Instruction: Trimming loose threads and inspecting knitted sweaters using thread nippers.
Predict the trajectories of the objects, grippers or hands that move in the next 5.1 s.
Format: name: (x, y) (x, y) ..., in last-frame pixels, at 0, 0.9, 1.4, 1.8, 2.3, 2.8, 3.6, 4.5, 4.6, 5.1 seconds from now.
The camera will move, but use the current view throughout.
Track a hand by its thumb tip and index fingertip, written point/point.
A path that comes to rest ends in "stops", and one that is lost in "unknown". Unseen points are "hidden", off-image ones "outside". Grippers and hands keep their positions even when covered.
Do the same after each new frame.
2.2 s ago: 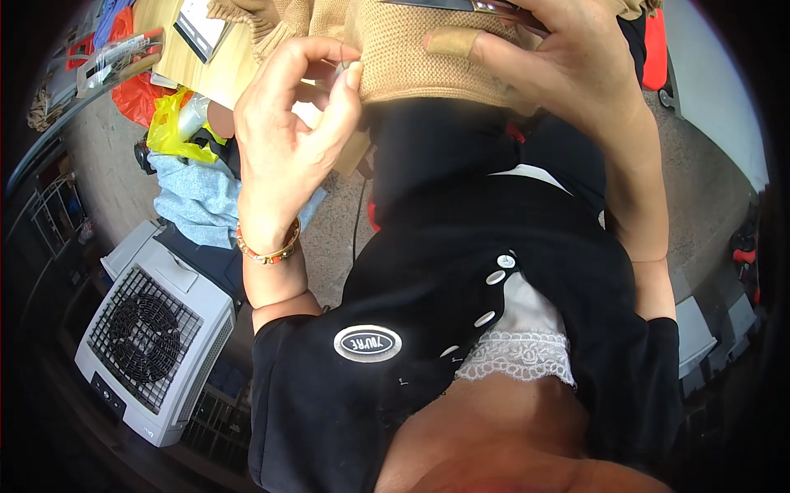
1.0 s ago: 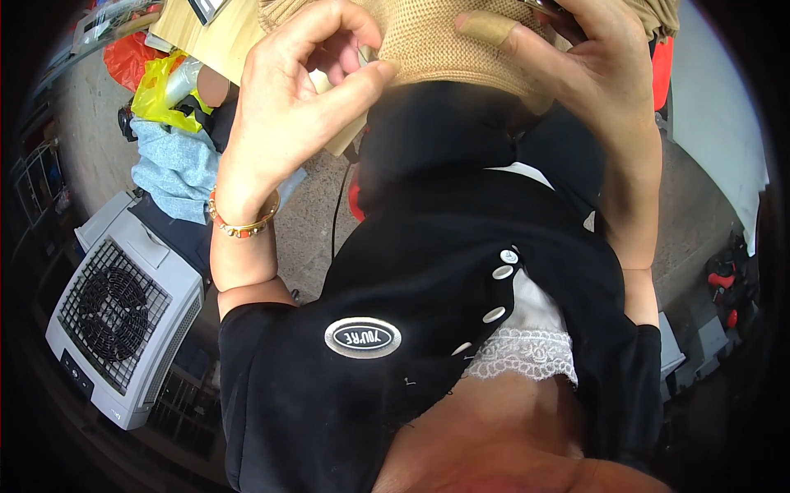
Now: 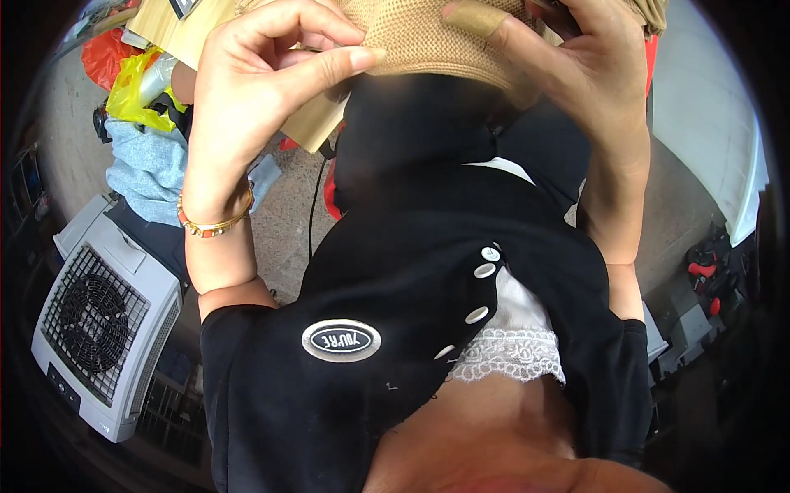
tan knitted sweater with buttons: (410, 32) (412, 30) (408, 35) (414, 37) (357, 21) (367, 17) (439, 21) (457, 15) (466, 14) (459, 19)
thread nippers: (538, 7) (532, 6) (542, 11) (543, 14) (447, 43) (473, 37) (564, 77) (529, 116) (537, 112) (540, 105)
left hand: (342, 63)/(345, 44) (342, 49)/(349, 39) (336, 53)/(352, 35) (337, 58)/(356, 49) (347, 70)/(349, 57) (362, 62)/(374, 32) (437, 64)/(452, 45) (400, 70)/(445, 43) (404, 71)/(453, 45) (419, 65)/(459, 44)
right hand: (459, 28)/outside (468, 33)/outside (463, 28)/outside (471, 35)/outside (460, 89)/(437, 18) (464, 78)/(447, 2) (515, 112)/(514, 24) (496, 84)/(505, 87) (510, 97)/(509, 68) (509, 85)/(500, 44)

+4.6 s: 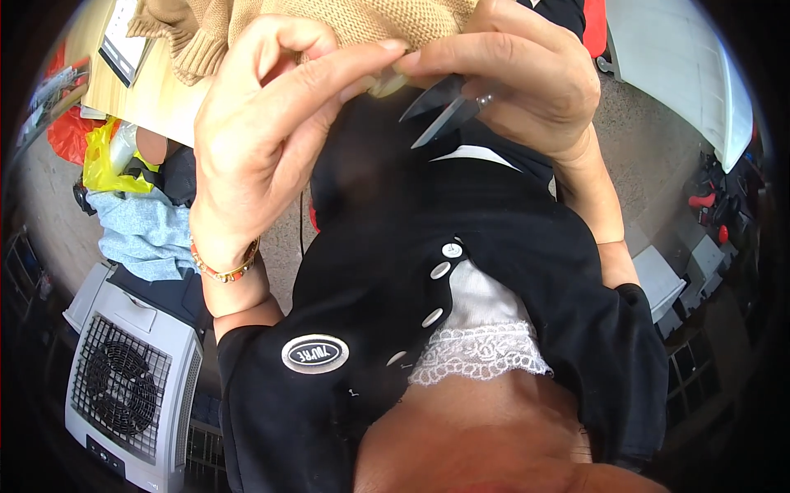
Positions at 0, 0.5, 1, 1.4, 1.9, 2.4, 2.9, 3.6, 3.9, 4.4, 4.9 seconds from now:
tan knitted sweater with buttons: (370, 20) (367, 26) (375, 33) (369, 33) (345, 33) (339, 32) (335, 23) (336, 36) (336, 41) (326, 43) (313, 39)
thread nippers: (467, 99) (472, 88) (477, 83) (479, 80) (453, 17) (451, 36) (450, 36) (457, 46) (450, 62) (424, 75) (408, 77)
left hand: (333, 93)/(370, 54) (347, 83)/(375, 51) (361, 80)/(374, 57) (355, 77)/(356, 57) (350, 74)/(346, 52) (352, 80)/(348, 59) (345, 77)/(350, 50) (355, 96)/(341, 71) (343, 98)/(332, 81) (339, 97)/(317, 88) (336, 98)/(309, 89)
right hand: (437, 90)/(419, 66) (435, 77)/(413, 39) (417, 80)/(412, 41) (415, 81)/(411, 35) (438, 72)/outside (452, 82)/outside (455, 89)/(423, 0) (461, 95)/(434, 12) (465, 106)/(435, 27) (451, 98)/(420, 33) (434, 76)/(408, 24)

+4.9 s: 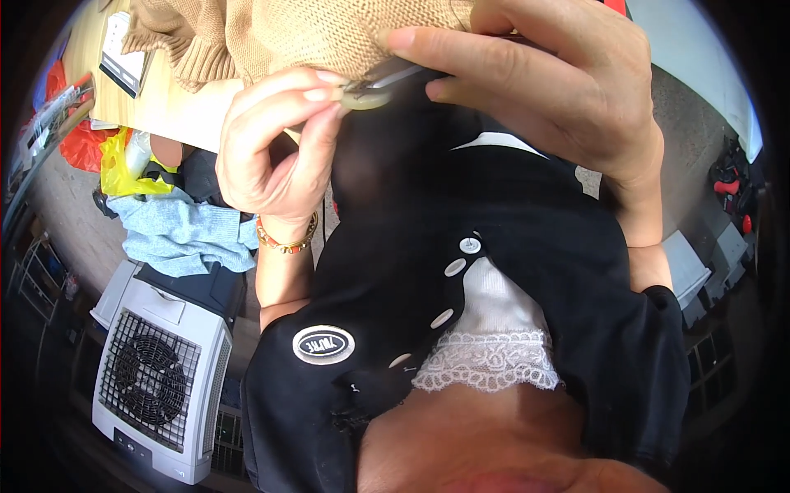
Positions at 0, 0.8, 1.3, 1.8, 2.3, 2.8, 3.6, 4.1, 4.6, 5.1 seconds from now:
tan knitted sweater with buttons: (315, 33) (303, 33) (304, 42) (311, 46) (332, 27) outside (319, 12) (313, 8) stops
thread nippers: (420, 69) (405, 72) (389, 73) (467, 0) outside (534, 11) (456, 57) (451, 50) (456, 49) (450, 47)
left hand: (346, 93)/(315, 88) (341, 102)/(317, 100) (346, 101)/(330, 111) (308, 120)/(261, 120) (322, 106)/(273, 51) (368, 72)/(334, 4) (329, 70)/(327, 50) (335, 74)/(321, 32) (329, 68)/(325, 52) (327, 80)/(308, 62)
right hand: (449, 66)/(413, 11) (453, 76)/(425, 40) (452, 67)/(439, 40) (420, 48)/outside outside outside (468, 90)/(459, 16) (469, 81)/(456, 7) (469, 80)/(462, 8) (462, 76)/(450, 9)

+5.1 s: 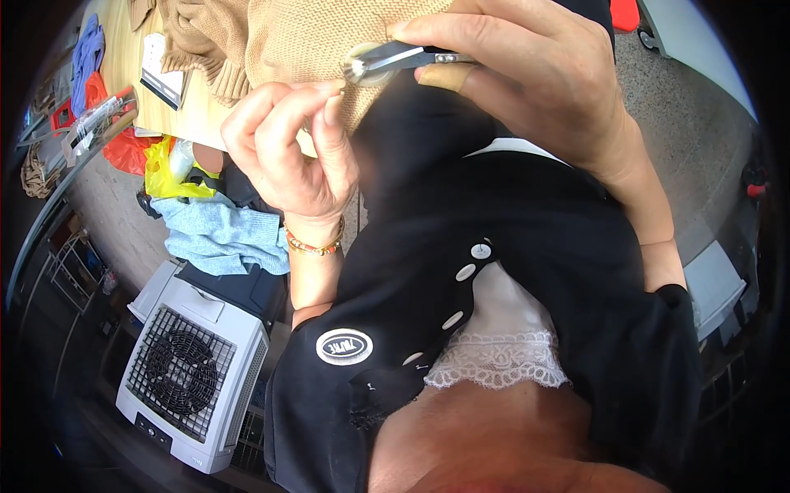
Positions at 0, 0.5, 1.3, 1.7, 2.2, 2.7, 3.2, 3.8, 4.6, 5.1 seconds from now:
tan knitted sweater with buttons: (315, 33) (320, 27) outside (324, 15) (321, 17) outside outside outside (326, 45) (314, 45)
thread nippers: (430, 54) (474, 27) (519, 39) (491, 36) (482, 56) (515, 42) (536, 26) (524, 47) (434, 83) (398, 92)
left hand: (335, 93)/(316, 79) (361, 80)/(316, 47) (385, 93)/(380, 63) (357, 89)/(346, 83) (359, 97)/(348, 69) (392, 90)/(393, 59) (383, 91)/(388, 75) (383, 117)/(378, 104) (329, 105)/(318, 97) (323, 105)/(309, 99)
right hand: (447, 79)/(421, 21) (459, 58)/outside (486, 62)/(475, 6) (470, 70)/(452, 9) (464, 83)/(439, 28) (491, 69)/(482, 16) (515, 49)/outside (500, 67)/(489, 13) (450, 108)/(433, 55) (429, 96)/(430, 69)

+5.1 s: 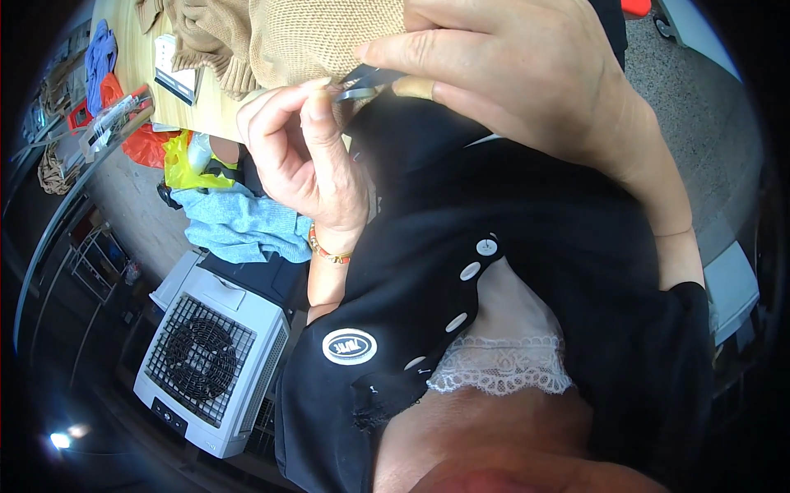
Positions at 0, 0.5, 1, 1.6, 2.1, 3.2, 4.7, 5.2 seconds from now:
tan knitted sweater with buttons: (309, 37) (303, 33) (303, 48) (303, 50) (297, 53) (295, 69) (322, 38) (310, 43)
thread nippers: (385, 76) (397, 71) (389, 79) (386, 82) (392, 74) (386, 88) outside outside
left hand: (320, 93)/(307, 88) (348, 111)/(331, 102) (377, 116)/(357, 108) (384, 114)/(365, 110) (380, 108)/(347, 105) (380, 105)/(362, 112) (349, 125)/(334, 120) (350, 89)/(327, 84)
right hand: (417, 78)/(416, 51) (442, 73)/(435, 50) (447, 76)/(431, 55) (462, 91)/(421, 58) (465, 88)/(424, 53) (547, 81)/(532, 36) (499, 24)/outside (495, 30)/outside

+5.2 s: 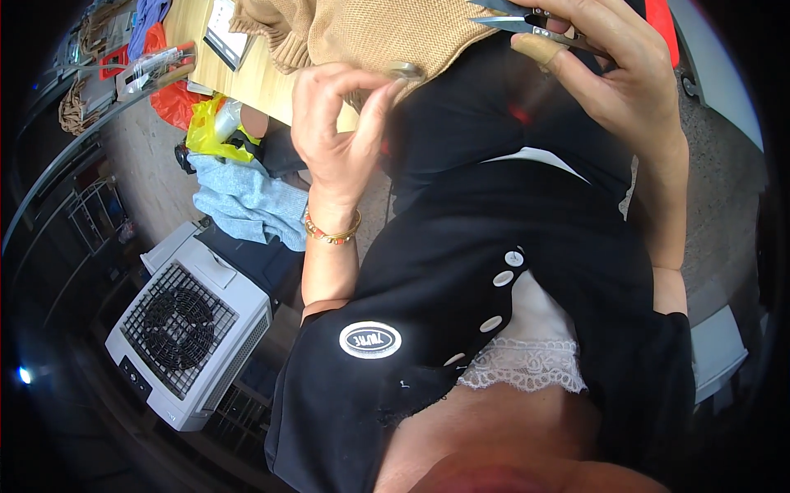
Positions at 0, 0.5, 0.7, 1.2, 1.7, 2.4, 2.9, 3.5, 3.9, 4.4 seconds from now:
tan knitted sweater with buttons: (377, 33) (379, 47) (373, 43) (372, 60) (373, 73) (393, 50) (382, 33) (392, 43) (388, 45) (380, 43)
thread nippers: (533, 23) (527, 26) (511, 40) (494, 34) (493, 40) (595, 11) outside (487, 84) (487, 83) (479, 75)
left hand: (395, 85)/(376, 75) (412, 149)/(402, 137) (394, 95)/(375, 75) (418, 153)/(412, 143) (362, 110)/(366, 110) (351, 105)/(325, 80) (414, 95)/(393, 63) (406, 94)/(385, 85) (392, 101)/(368, 88) (396, 98)/(366, 83)
right hand: (531, 56)/outside (523, 54)/outside (490, 72)/outside (469, 65)/(461, 17) (495, 63)/(500, 43) (570, 12)/outside outside (479, 110)/(469, 50) (484, 104)/(465, 46) (485, 96)/(466, 45)

